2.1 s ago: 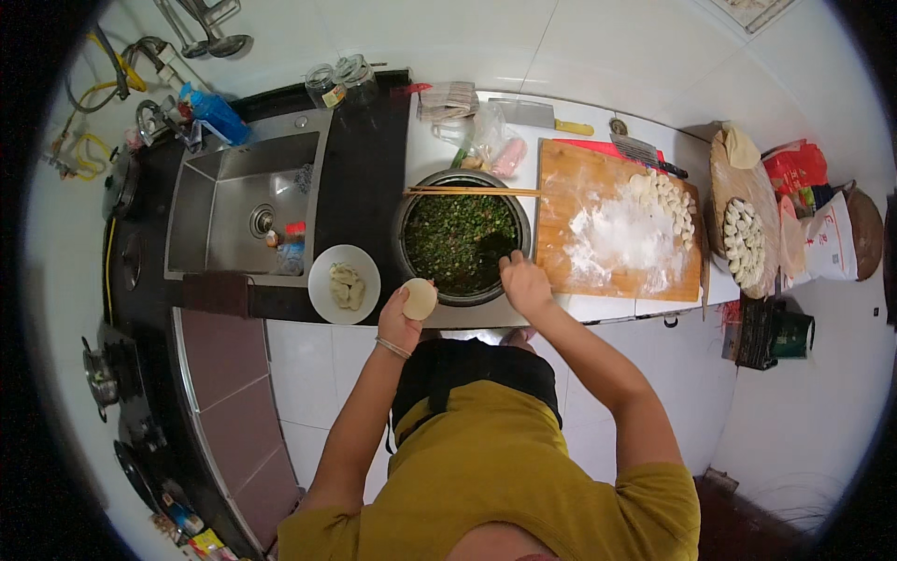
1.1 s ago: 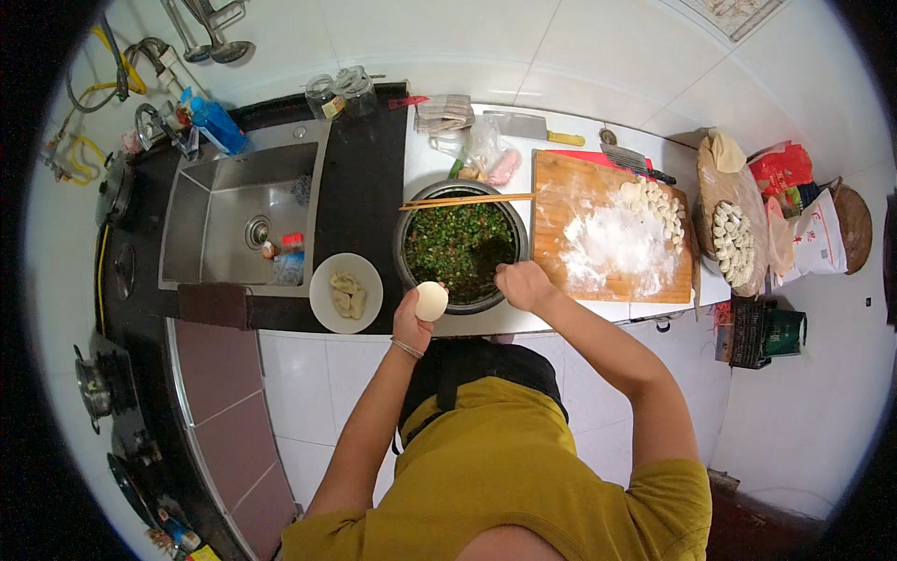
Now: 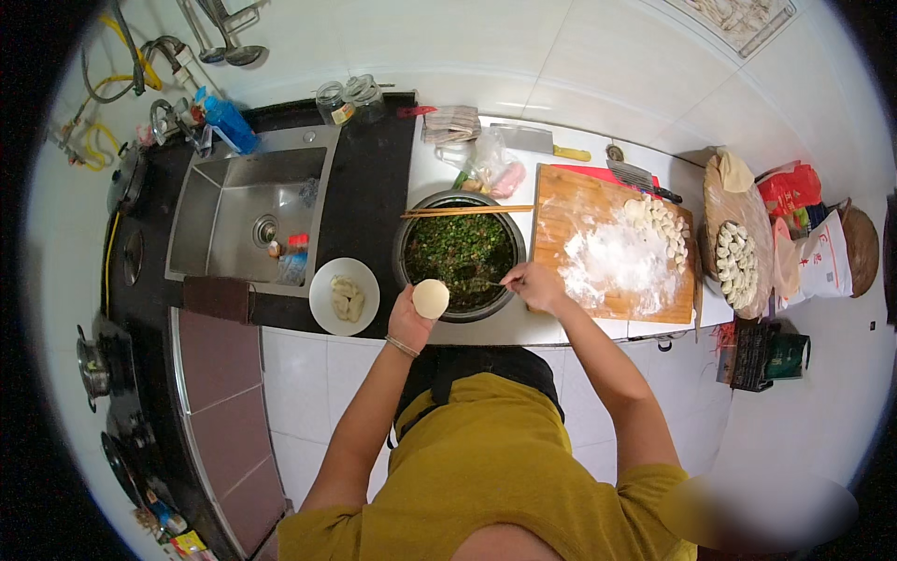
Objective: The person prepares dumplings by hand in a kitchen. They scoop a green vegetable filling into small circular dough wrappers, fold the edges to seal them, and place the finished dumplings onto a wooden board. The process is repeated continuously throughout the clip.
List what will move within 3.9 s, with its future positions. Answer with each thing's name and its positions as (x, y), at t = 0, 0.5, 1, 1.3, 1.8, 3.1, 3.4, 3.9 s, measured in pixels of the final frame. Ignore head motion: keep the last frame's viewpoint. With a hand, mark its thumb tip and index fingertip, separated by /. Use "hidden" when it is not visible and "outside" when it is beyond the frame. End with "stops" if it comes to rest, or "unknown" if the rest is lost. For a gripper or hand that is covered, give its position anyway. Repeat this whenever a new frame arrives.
round dumpling wrapper: (430, 299) (427, 304) (430, 303) (426, 296) (428, 306) (463, 278) (466, 277) (457, 275)
small metal spoon: (491, 285) (470, 285) (484, 290) (492, 281) (486, 299) (488, 279) (489, 283) (501, 271)
left hand: (407, 286)/(428, 280) (400, 295)/(423, 287) (399, 293)/(424, 284) (397, 285)/(421, 278) (400, 297)/(422, 291) (425, 260)/(466, 257) (427, 257)/(470, 257) (416, 256)/(458, 255)
right hand: (511, 285)/(504, 283) (489, 294)/(486, 294) (501, 288)/(496, 288) (512, 282)/(505, 280) (495, 297)/(489, 297) (517, 292)/(507, 284) (521, 299)/(508, 288) (529, 292)/(520, 284)

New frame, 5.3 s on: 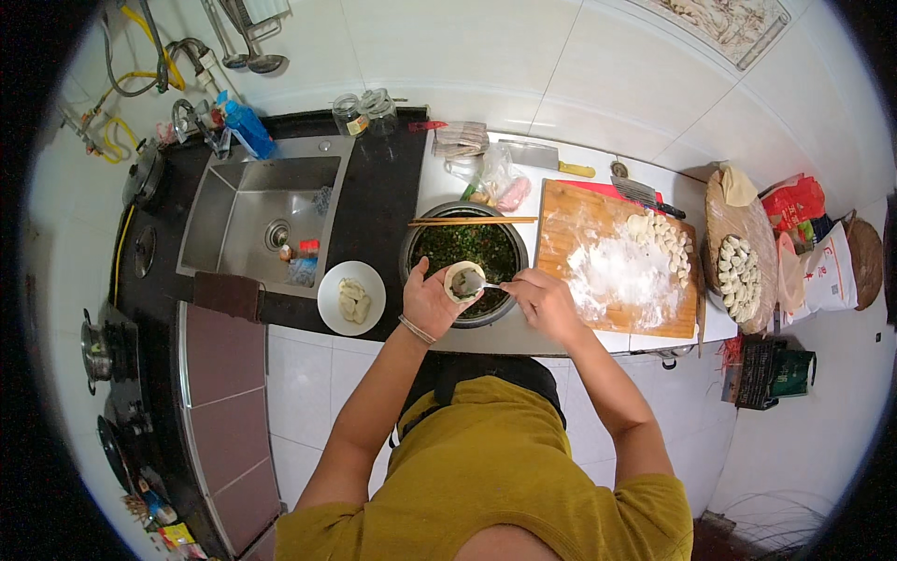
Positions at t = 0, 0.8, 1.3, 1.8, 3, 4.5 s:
round dumpling wrapper: (464, 282) (428, 299) (431, 306) (430, 306) (466, 285) (488, 276)
left hand: (425, 258)/(468, 262) (391, 280)/(429, 281) (396, 289)/(430, 288) (395, 289)/(430, 288) (425, 265)/(469, 264) (450, 259)/(494, 256)
right hand: (523, 295)/(510, 288) (519, 286)/(513, 284) (501, 298)/(502, 298) (511, 287)/(507, 286) (522, 301)/(510, 291) (514, 304)/(515, 295)

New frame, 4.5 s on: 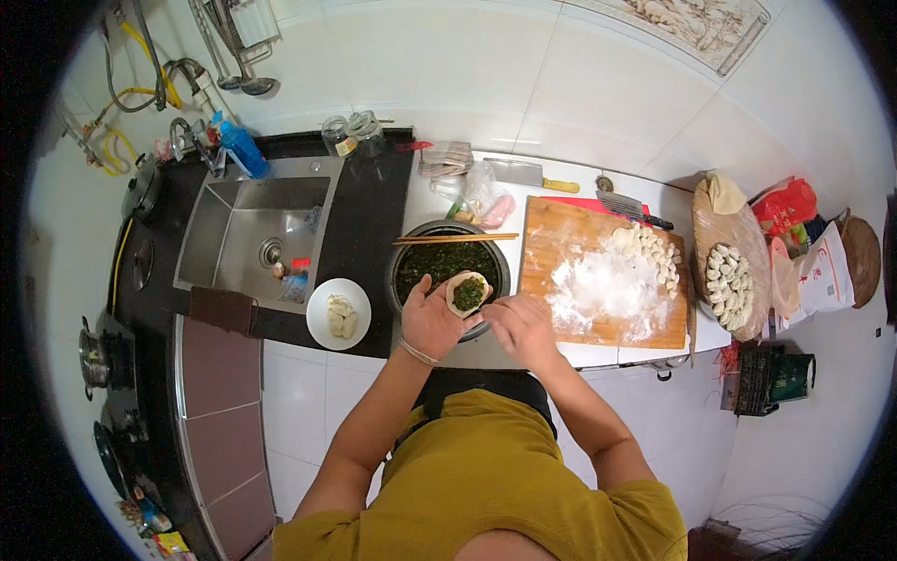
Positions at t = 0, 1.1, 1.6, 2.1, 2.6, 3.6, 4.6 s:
round dumpling wrapper: (467, 293) (491, 314) (471, 318) (468, 316) (466, 311) (500, 317) (622, 329)
left hand: (430, 277)/(473, 273) (487, 312)/(491, 297) (478, 319)/(482, 303) (473, 318)/(481, 299) (461, 307)/(474, 301) (491, 309)/(507, 306) (627, 324)/(634, 323)
right hand: (492, 319)/(492, 310) (513, 326)/(508, 318) (490, 321)/(488, 316) (480, 316)/(478, 310) (481, 305)/(478, 297) (529, 320)/(529, 317) (633, 335)/(633, 331)

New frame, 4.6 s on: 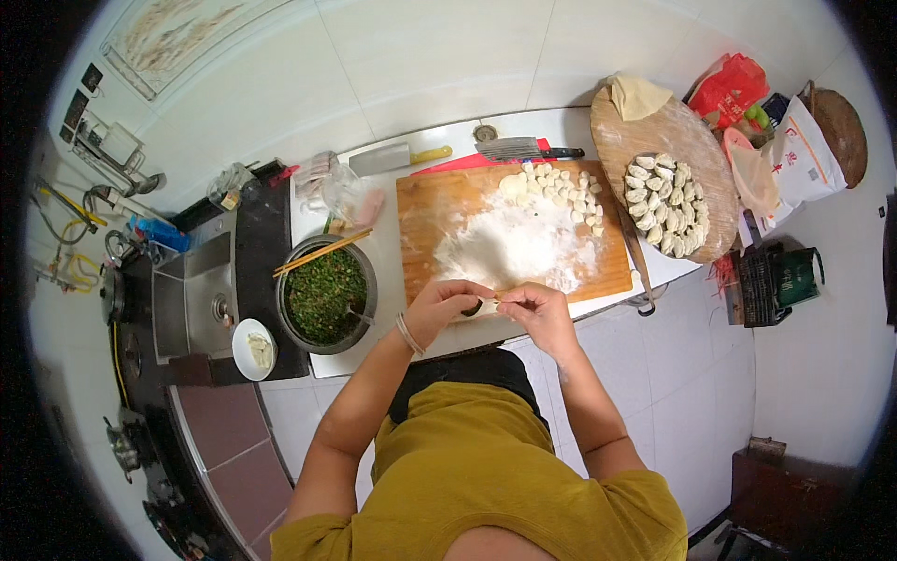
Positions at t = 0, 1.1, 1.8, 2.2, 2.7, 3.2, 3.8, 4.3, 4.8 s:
round dumpling wrapper: (479, 306) (500, 285) (498, 291) (496, 293) (495, 299) (492, 297) (492, 300) stops
left hand: (475, 301)/(492, 295) (476, 266)/(517, 268) (488, 277)/(517, 276) (484, 278)/(519, 274) (483, 282)/(512, 282) (479, 280)/(509, 282) (493, 297)/(510, 289) (494, 297)/(508, 292) (507, 326)/(508, 294)
right hand: (503, 307)/(502, 302) (525, 298)/(524, 288) (514, 301)/(519, 293) (512, 300)/(517, 290) (515, 303)/(517, 298) (504, 308)/(510, 299) stops

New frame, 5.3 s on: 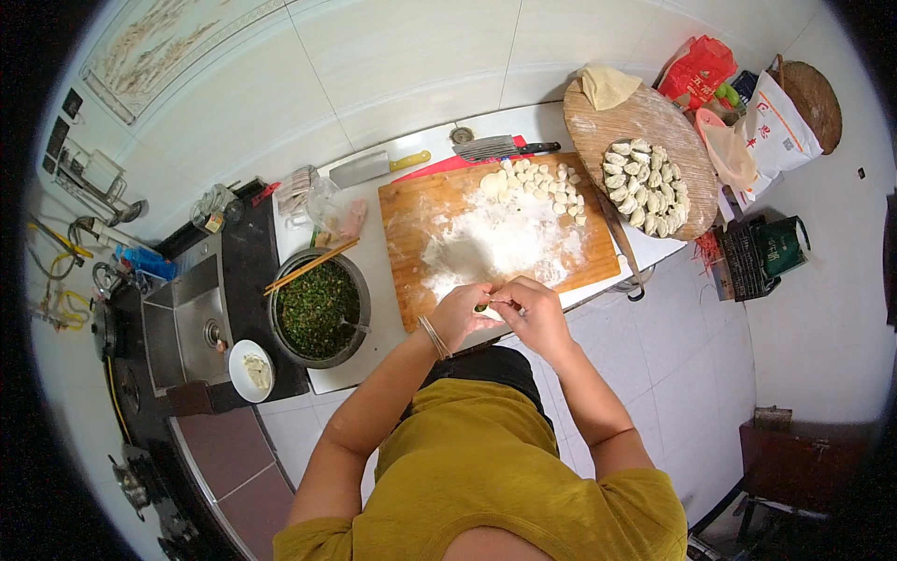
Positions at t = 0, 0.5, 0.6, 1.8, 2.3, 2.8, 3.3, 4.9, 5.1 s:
left hand: (503, 327)/(506, 304) (494, 297)/(509, 280) (491, 293)/(508, 279) (485, 292)/(512, 282) (492, 301)/(507, 289) (486, 292)/(506, 291) (490, 290)/(514, 292) (502, 290)/(511, 290) (494, 281)/(512, 290)

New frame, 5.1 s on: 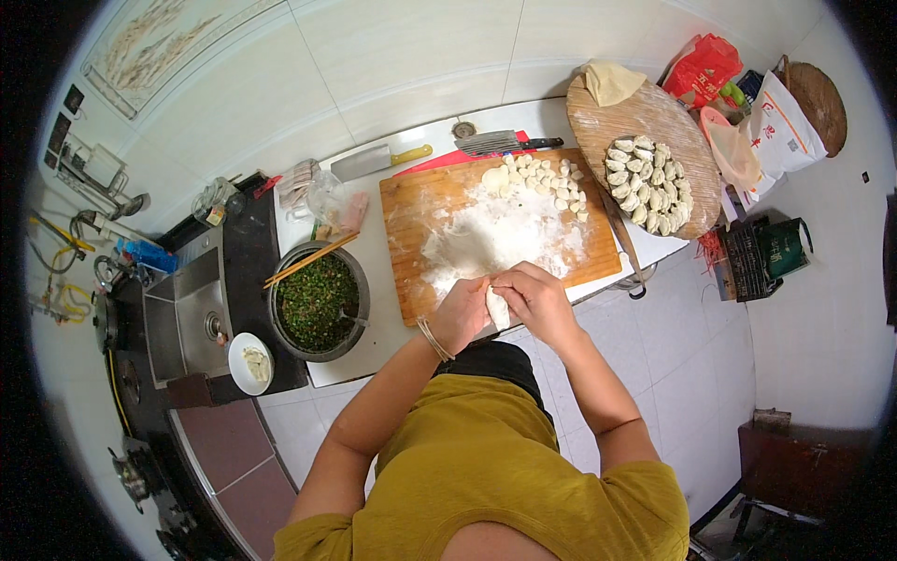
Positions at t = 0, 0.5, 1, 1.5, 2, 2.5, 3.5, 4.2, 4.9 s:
round dumpling wrapper: (498, 307) (496, 307) (494, 306) (486, 281) (485, 274) (479, 278) (486, 290) (493, 294) (489, 300)
left hand: (492, 277)/(511, 286) (486, 276)/(511, 281) (485, 279)/(507, 283) (449, 255)/(494, 252) (445, 256)/(491, 247) (445, 257)/(485, 251) (486, 281)/(496, 270) (490, 278)/(504, 265) (515, 311)/(506, 276)
right hand: (500, 290)/(500, 283) (498, 290)/(496, 283) (498, 289)/(494, 283) (513, 275)/(502, 261) (508, 289)/(511, 285) (515, 287)/(513, 275) (512, 296)/(504, 290) (504, 293)/(513, 289) (507, 299)/(504, 294)

